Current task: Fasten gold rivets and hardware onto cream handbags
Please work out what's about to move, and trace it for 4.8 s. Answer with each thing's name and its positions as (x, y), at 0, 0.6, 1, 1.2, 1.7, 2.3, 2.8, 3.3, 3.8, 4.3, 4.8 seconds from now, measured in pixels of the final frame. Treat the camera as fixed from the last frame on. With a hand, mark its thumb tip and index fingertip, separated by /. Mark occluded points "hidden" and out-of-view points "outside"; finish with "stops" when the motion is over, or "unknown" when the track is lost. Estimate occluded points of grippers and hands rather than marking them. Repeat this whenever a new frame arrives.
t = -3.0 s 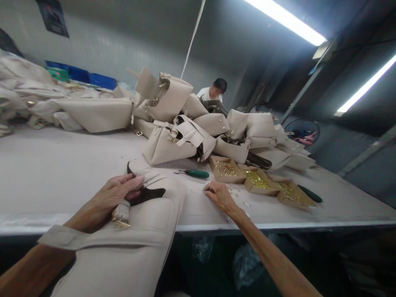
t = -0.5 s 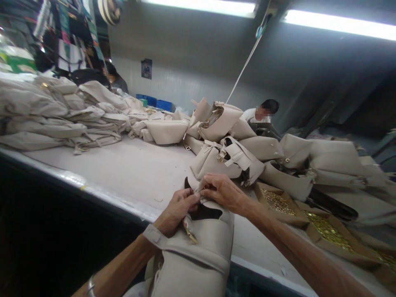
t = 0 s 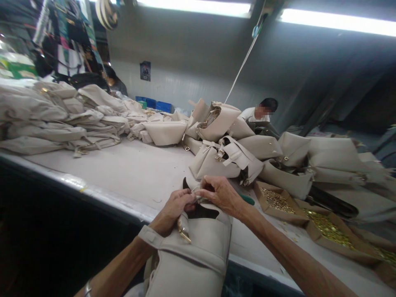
cream handbag with flap and buckle strap: (191, 245) (190, 244) (190, 244) (189, 243) (189, 243) (189, 251) (191, 252) (191, 248) (194, 242) (194, 245) (192, 254)
left hand: (200, 195)/(197, 198) (201, 195)/(197, 197) (201, 194)/(197, 196) (200, 193)/(196, 197) (202, 194)/(194, 197) (203, 196)/(196, 198) (204, 198)/(198, 199) (204, 197)/(197, 197) (203, 197)/(195, 199) (203, 197)/(195, 201) (202, 170)/(213, 192)
right hand: (198, 191)/(204, 193) (199, 192)/(203, 192) (196, 190)/(203, 192) (201, 189)/(201, 191) (203, 190)/(204, 192) (199, 191)/(207, 193) (197, 192)/(203, 193) (206, 194)/(202, 193) (204, 195)/(203, 196) (199, 192)/(201, 193) (176, 244)/(192, 211)

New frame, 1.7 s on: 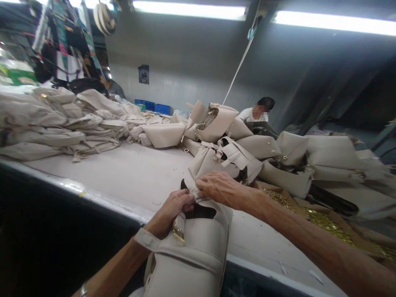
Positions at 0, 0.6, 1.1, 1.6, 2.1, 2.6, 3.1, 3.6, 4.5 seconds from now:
cream handbag with flap and buckle strap: (188, 245) (188, 253) (190, 254) (189, 250) (193, 244) (193, 246) (191, 256) (192, 272) (223, 251)
left hand: (199, 195)/(193, 199) (200, 197)/(194, 200) (202, 199)/(196, 201) (201, 198)/(196, 199) (201, 198)/(194, 201) (201, 199)/(194, 202) (200, 172)/(211, 193) (203, 178)/(200, 186) (172, 206)/(181, 215)
right hand: (201, 191)/(202, 193) (197, 192)/(205, 194) (195, 194)/(201, 194) (204, 195)/(200, 195) (202, 196)/(201, 197) (197, 193)/(199, 194) (173, 246)/(190, 213) (232, 194)/(235, 182) unknown

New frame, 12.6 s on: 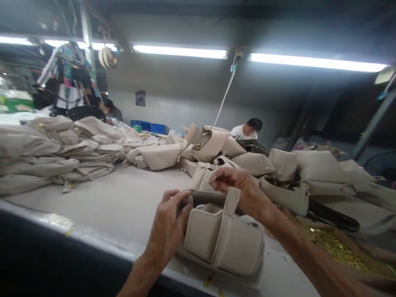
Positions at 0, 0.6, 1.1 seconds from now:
left hand: (187, 204)/(192, 194) (183, 201)/(184, 197) (183, 203)/(189, 198)
right hand: (211, 186)/(211, 187) (188, 200)/(191, 198) (189, 202)/(192, 199)

